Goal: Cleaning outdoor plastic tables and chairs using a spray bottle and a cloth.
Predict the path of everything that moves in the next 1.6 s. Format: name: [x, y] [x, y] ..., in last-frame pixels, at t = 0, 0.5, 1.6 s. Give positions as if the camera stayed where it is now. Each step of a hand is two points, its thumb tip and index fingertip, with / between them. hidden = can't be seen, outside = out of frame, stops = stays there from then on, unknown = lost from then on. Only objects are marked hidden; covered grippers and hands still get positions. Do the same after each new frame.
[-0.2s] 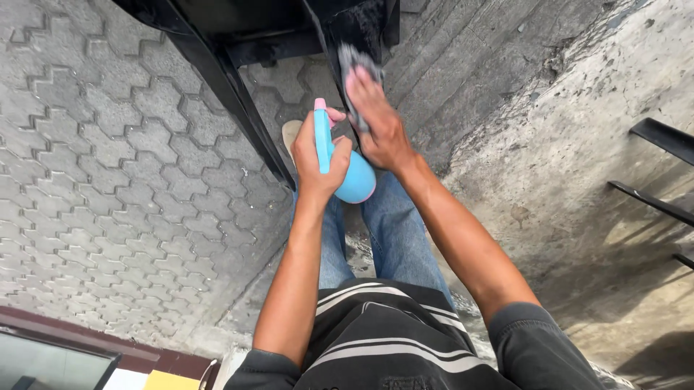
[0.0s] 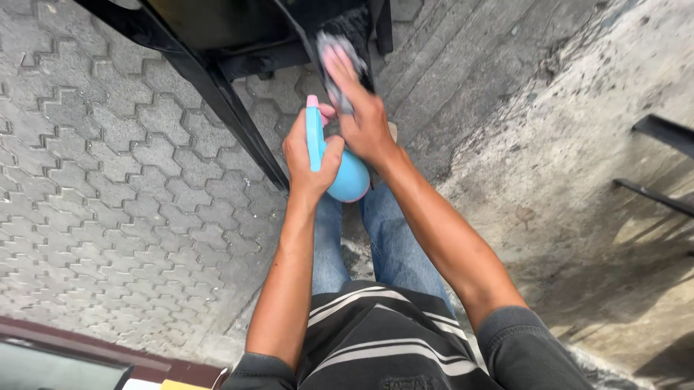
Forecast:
blue spray bottle with pink nozzle: [340, 167] [339, 160] [364, 194]
gray cloth: [337, 67] [364, 36] [383, 136]
left hand: [336, 135]/[329, 112] [334, 134]/[333, 110] [359, 168]/[355, 140]
right hand: [339, 98]/[330, 58] [375, 52]/[367, 14] [391, 155]/[383, 131]

